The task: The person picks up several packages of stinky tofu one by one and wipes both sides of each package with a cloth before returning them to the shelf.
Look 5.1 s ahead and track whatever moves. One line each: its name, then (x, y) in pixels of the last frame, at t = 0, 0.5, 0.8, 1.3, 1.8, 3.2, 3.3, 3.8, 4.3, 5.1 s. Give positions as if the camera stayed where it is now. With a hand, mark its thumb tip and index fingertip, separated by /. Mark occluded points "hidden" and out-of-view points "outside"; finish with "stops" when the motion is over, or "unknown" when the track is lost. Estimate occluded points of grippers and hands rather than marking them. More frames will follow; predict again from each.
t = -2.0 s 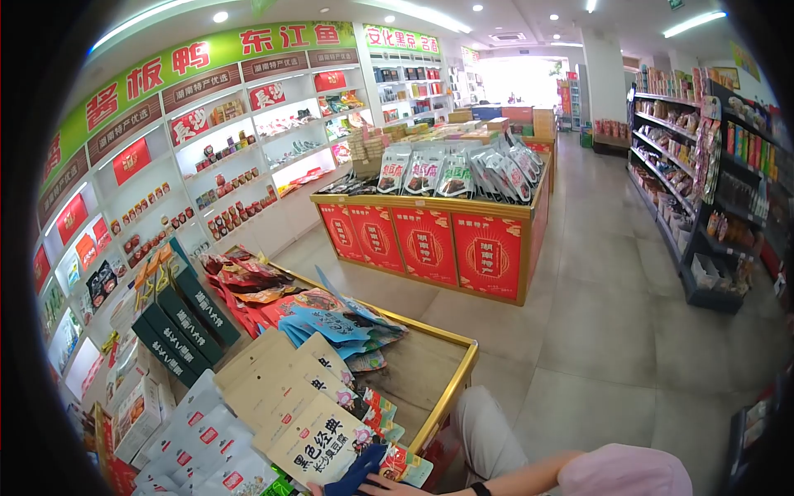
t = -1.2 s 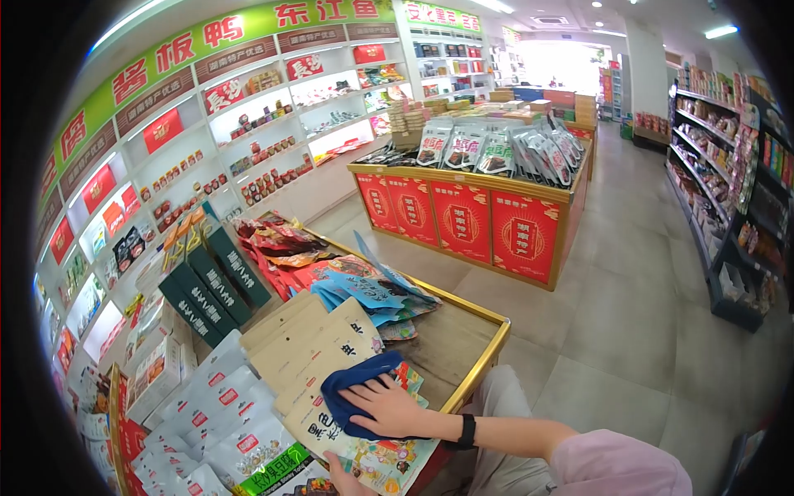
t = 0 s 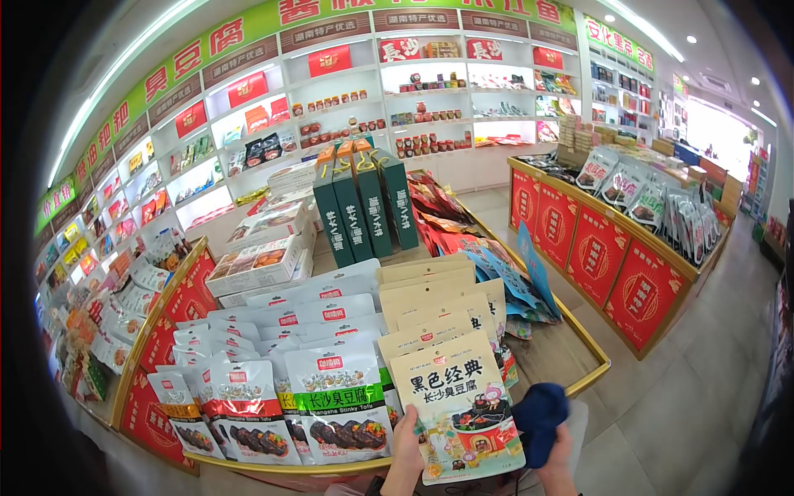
dark blue cloth: (540, 419) (466, 424) (472, 394) (438, 443) (457, 422) (439, 393) (447, 379) (469, 337) (464, 406) (455, 349)
beige stinky tofu package: (457, 409) (447, 401) (409, 415) (420, 401) (434, 387) (452, 364) (450, 379) (457, 386) (455, 376) (451, 386)
left hand: (410, 406)/(425, 401) (436, 414)/(465, 403) (416, 429)/(442, 415) (411, 428)/(437, 412) (406, 413)/(434, 396) (425, 405)/(450, 394) (426, 402)/(453, 390) (442, 414)/(457, 403) (423, 404)/(446, 391) (465, 424)/(462, 407)
right hand: (550, 418)/(537, 404) (458, 435)/(463, 406) (456, 415)/(462, 392) (431, 489)/(437, 474) (453, 437)/(464, 406) (430, 429)/(437, 407) (428, 414)/(435, 390) (450, 360)/(462, 336) (440, 448)/(442, 419) (441, 379)/(445, 357)

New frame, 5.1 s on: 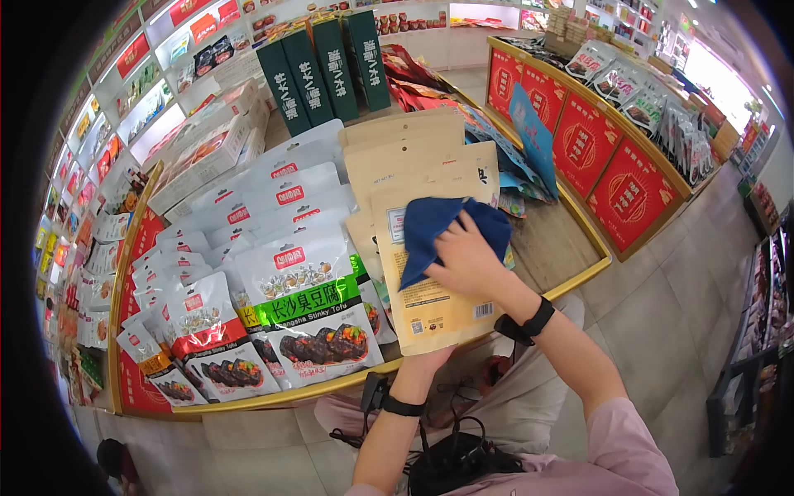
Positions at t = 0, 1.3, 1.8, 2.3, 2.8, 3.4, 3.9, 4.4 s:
dark blue cloth: (444, 226) (417, 273) (495, 203) (543, 226) stops
beige stinky tofu package: (437, 273) (435, 264) (429, 269) (647, 120) (641, 189) (671, 198) hidden (407, 23)
bunch of beige stinky tofu packages: (366, 242) (366, 242) (366, 242) (366, 242) (366, 242) (444, 254) (459, 255) (438, 260)
left hand: (456, 319)/(451, 299) (413, 301)/(439, 284) (408, 307)/(433, 292) (533, 300)/(486, 231) (484, 214)/(473, 181) (396, 212)/(402, 202) (407, 280)/(421, 261) (403, 316)/(414, 296)
right hand: (427, 266)/(430, 237) (403, 333)/(403, 311) (472, 228)/(489, 217) (530, 275)/(517, 249) (550, 291)/(548, 273) (576, 313)/(584, 289) (588, 148)/(590, 127) (493, 173)/(489, 169)

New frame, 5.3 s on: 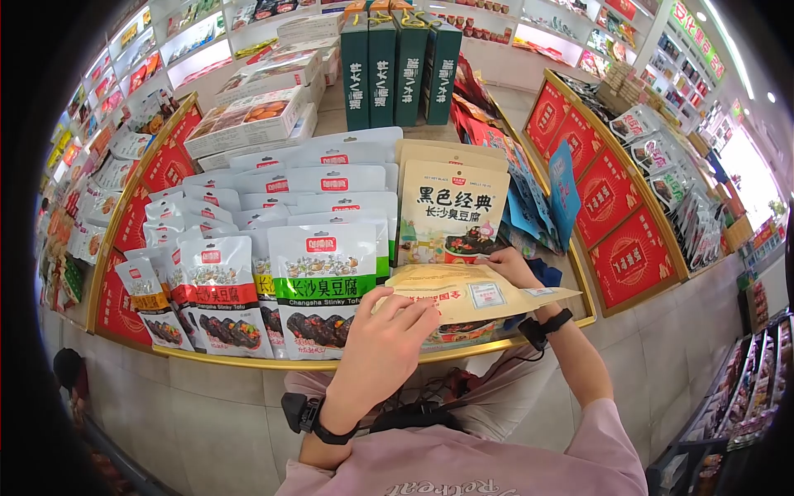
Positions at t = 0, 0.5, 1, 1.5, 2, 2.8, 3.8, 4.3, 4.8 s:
dark blue cloth: (543, 274) (543, 274) (543, 274) (543, 274) (543, 274) (543, 274) (543, 274) (538, 282) (535, 288)
beige stinky tofu package: (452, 217) (470, 218) (470, 218) (470, 218) (470, 218) (470, 218) hidden hidden hidden
beige stinky tofu package: hidden hidden hidden hidden hidden hidden (599, 258) (498, 299) (434, 307)
bunch of beige stinky tofu packages: (459, 300) (467, 304) (449, 301) (451, 290) (450, 300) (450, 301) (446, 279) (441, 237) (441, 237)
left hand: (415, 332)/(432, 317) (427, 336)/(432, 317) (425, 294)/(387, 255) (428, 288)/(411, 266) (427, 306)/(409, 278) (426, 313)/(410, 287) (433, 274)/(390, 243) (425, 311)/(418, 282) (409, 316)/(412, 313)
right hand: (477, 261)/(485, 270) (529, 248)/(500, 251) (528, 255)/(482, 253) (525, 268)/(491, 260) (520, 286)/(506, 268) (541, 254)/(507, 249) (614, 297)/(622, 268) (564, 358)/(569, 314) (510, 314)/(523, 298)

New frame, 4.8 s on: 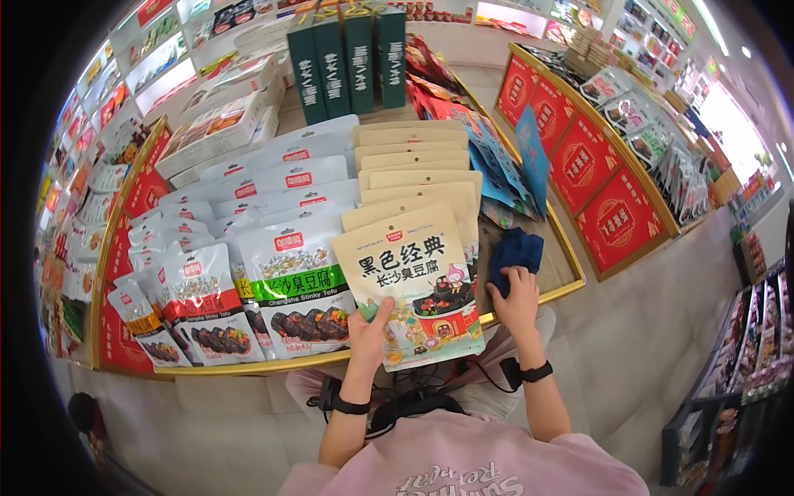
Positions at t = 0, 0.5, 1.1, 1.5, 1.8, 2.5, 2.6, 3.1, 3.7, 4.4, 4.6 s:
dark blue cloth: (515, 257) (531, 311) (425, 267) (398, 261) (390, 303) (396, 289) (400, 278) (443, 264) (425, 323) (420, 335) (417, 328)
beige stinky tofu package: (412, 288) (415, 291) (410, 295) (405, 294) (409, 310) (402, 324) (404, 322) (409, 322) (417, 319) (416, 311) (413, 306)
left hand: (388, 300)/(391, 297) (373, 296)/(392, 296) (367, 297)/(392, 300) (369, 300)/(386, 296) (365, 306)/(374, 292) (379, 307)/(386, 293) (380, 307)/(386, 291) (384, 308)/(391, 292) (384, 309)/(390, 294) (385, 310)/(389, 292) (375, 307)/(379, 289)
right hand: (494, 286)/(504, 269) (579, 301)/(553, 282) (404, 289)/(405, 252) (371, 295)/(367, 257) (372, 343)/(364, 299) (385, 300)/(372, 270) (390, 288)/(380, 256) (427, 275)/(441, 241) (414, 350)/(417, 317) (415, 387)/(400, 340) (417, 376)/(395, 328)

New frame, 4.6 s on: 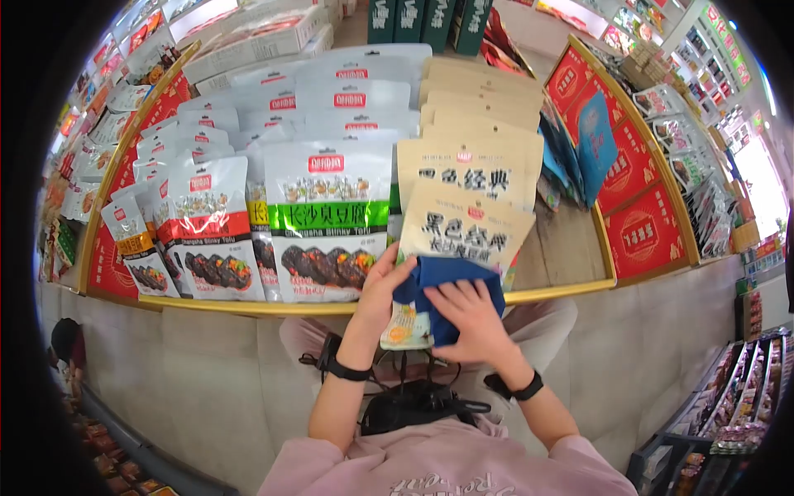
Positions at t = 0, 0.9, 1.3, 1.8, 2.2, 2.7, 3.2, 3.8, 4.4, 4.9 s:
dark blue cloth: (453, 291) (445, 260) (465, 261) (501, 171) (492, 195) (446, 268) (451, 185) (443, 256) (440, 272) (472, 265)
beige stinky tofu package: (453, 267) (450, 212) (459, 217) (457, 219) (457, 220) (457, 218) (448, 222) (453, 218) (468, 218) (470, 217)
left hand: (412, 259)/(417, 240) (420, 278)/(421, 256) (430, 281)/(430, 253) (434, 276)/(435, 252) (432, 278)/(432, 252) (424, 283)/(427, 256) (432, 275)/(433, 249) (423, 292)/(426, 260) (420, 269)/(433, 266) (424, 274)/(438, 265)
right hand: (439, 347)/(428, 287) (408, 309)/(416, 257) (445, 297)/(453, 258) (472, 186)/(487, 147) (464, 224)/(491, 178) (421, 319)/(420, 271) (423, 208)/(420, 172) (402, 294)/(398, 266) (436, 325)/(430, 306) (460, 315)/(460, 283)

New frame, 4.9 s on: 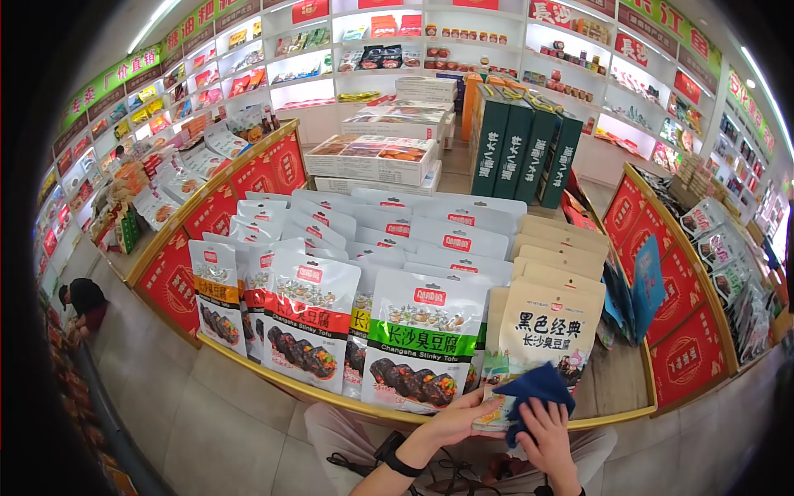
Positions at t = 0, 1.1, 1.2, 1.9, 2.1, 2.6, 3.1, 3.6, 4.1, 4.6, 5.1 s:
dark blue cloth: (536, 394) (501, 393) (506, 391) (565, 408) (566, 425) (521, 423) (480, 394) (500, 395) (485, 402) (528, 348) (535, 355)
beige stinky tofu package: (541, 355) (517, 347) (518, 342) (532, 357) (549, 351) (523, 353) (507, 353) (506, 357) (505, 361) (495, 366) (496, 373)
left hand: (496, 399)/(507, 393) (480, 403)/(490, 395) (480, 405)/(489, 397) (496, 413)/(510, 407) (496, 399)/(505, 388) (517, 393)/(516, 374) (486, 381)/(493, 372) (478, 380)/(488, 372) (476, 383)/(489, 376) stops
right hand: (519, 435)/(524, 409) (481, 430)/(484, 410) (494, 426)/(496, 408) (565, 405)/(582, 383) (582, 409)/(585, 401) (526, 434)/(522, 422) (457, 421)/(478, 382) (492, 418)/(525, 380) (452, 441)/(471, 403) (502, 351)/(531, 317) (515, 363)/(540, 330)

